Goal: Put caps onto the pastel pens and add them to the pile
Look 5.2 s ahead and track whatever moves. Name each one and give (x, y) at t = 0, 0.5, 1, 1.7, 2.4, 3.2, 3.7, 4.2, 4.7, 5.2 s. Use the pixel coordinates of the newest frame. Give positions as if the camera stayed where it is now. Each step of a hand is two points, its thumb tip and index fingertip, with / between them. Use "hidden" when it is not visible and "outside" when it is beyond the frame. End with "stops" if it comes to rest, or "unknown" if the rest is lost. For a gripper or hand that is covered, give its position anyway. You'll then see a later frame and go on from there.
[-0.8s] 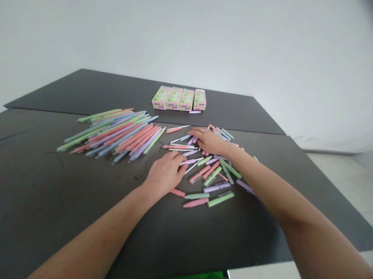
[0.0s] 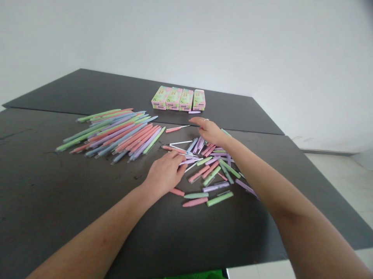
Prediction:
pink pen cap: (213, 128) (213, 128) (213, 128) (213, 127) (210, 136) (208, 136) (211, 125) (210, 130) stops
white pen refill: hidden hidden hidden hidden hidden hidden hidden hidden (205, 127) (221, 138)
right hand: (201, 130)/(189, 123) (186, 137)/(173, 133) (191, 147)/(180, 146) (217, 132)/(212, 126) (220, 138)/(212, 133) (208, 138)/(206, 137) (210, 127)/(209, 129) (210, 137)/(206, 136) (209, 128)/(209, 129) (217, 120)/(216, 122)

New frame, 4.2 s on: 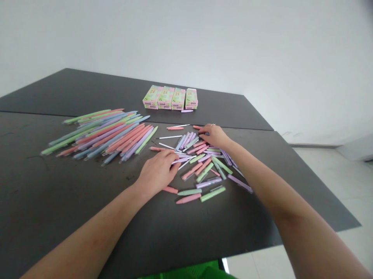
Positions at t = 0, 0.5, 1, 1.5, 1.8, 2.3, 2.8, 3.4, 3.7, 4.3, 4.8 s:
white pen refill: hidden (197, 125) (211, 135) hidden hidden hidden hidden hidden hidden hidden hidden
right hand: (202, 135)/(199, 135) (201, 126)/(201, 128) (206, 117)/(207, 120) (199, 133)/(198, 133) (188, 142)/(181, 140) (194, 131)/(189, 129) (199, 138)/(193, 134) (201, 131)/(196, 128) (209, 136)/(203, 135) (206, 147)/(203, 147) (206, 139)/(202, 138)

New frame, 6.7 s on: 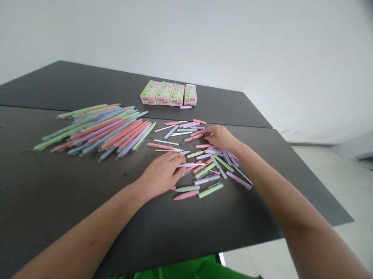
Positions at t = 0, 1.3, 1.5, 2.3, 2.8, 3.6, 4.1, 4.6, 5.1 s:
purple pen with exposed white refill: (188, 165) (193, 170) (193, 170) (193, 170) (192, 170) (192, 170) (176, 149) stops
pile of pastel pens: (100, 130) (100, 130) (100, 130) (100, 130) (92, 132) (89, 131) stops
left hand: (184, 167)/(187, 165) (187, 172)/(192, 169) (187, 171)/(192, 168) (188, 171)/(192, 169) (188, 172)/(191, 171) (188, 173)/(191, 171) (176, 152)/(178, 148) (176, 153)/(178, 146) (176, 155)/(177, 152)
right hand: (208, 137)/(199, 135) (181, 139)/(182, 140) (184, 137)/(185, 139) (168, 137)/(158, 139) (150, 142)/(143, 141) (170, 139)/(158, 139) (213, 143)/(204, 141) (200, 159)/(194, 155) (223, 159)/(223, 158)

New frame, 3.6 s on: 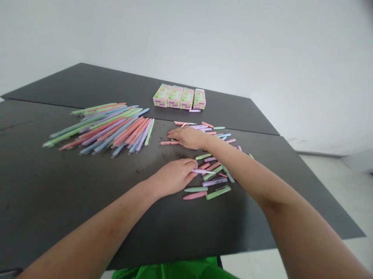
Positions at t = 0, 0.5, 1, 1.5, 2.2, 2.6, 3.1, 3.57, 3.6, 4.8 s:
purple pen with exposed white refill: (200, 171) (186, 150) stops
grey-green pen cap: (227, 173) (227, 173) (227, 173) (227, 173) (221, 158) (215, 159) (215, 159) (215, 159) (215, 157) (219, 158)
left hand: (197, 173)/(200, 172) (187, 153)/(188, 149) (186, 153)/(188, 147) (185, 155)/(186, 153) (186, 157)/(187, 153) (187, 157)/(187, 153) (187, 158)/(187, 154) (187, 158)/(187, 154) (187, 158)/(187, 154) (186, 155)/(186, 152)
right hand: (179, 140)/(168, 140) (222, 147)/(213, 143) (209, 161)/(203, 157) (231, 163)/(231, 162) (220, 154)/(219, 148) (237, 150)/(235, 150) (226, 165)/(229, 167) (218, 161)/(220, 161) (216, 162)/(219, 162) (224, 167)/(214, 157)

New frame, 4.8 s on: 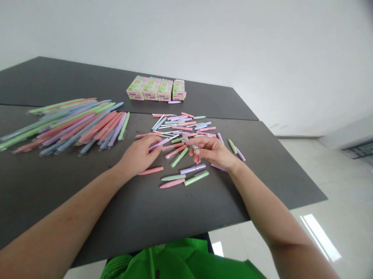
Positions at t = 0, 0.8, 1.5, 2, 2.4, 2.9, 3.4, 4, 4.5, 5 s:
grey-green pen cap: (191, 145) (184, 148) stops
purple pen cap: (223, 167) (223, 167) (223, 167) (223, 167) (223, 167) (223, 167) (224, 162) (216, 150) (211, 154) (211, 154)
green pen cap: (233, 146) (233, 146) (233, 146) (233, 146) (233, 146) hidden hidden hidden (230, 146) (221, 142)
right hand: (195, 153)/(186, 144) (195, 150)/(185, 145) (214, 146)/(216, 142) (209, 147)/(212, 143) unknown

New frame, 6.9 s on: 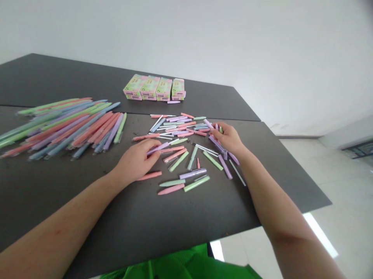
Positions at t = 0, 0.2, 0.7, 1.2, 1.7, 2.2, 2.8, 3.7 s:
purple pen with exposed white refill: (160, 146) (160, 147) (159, 145) (153, 139) stops
left hand: (160, 151)/(162, 147) (160, 151)/(162, 146) (159, 149)/(162, 145) (153, 143)/(155, 137) (150, 141)/(153, 138) stops
right hand: (211, 130)/(209, 130) (205, 137)/(201, 133) (202, 141)/(193, 140) (188, 141)/(176, 135) (183, 156)/(172, 149) (186, 142)/(174, 133) (191, 130)/(179, 128) (190, 135)/(178, 131)

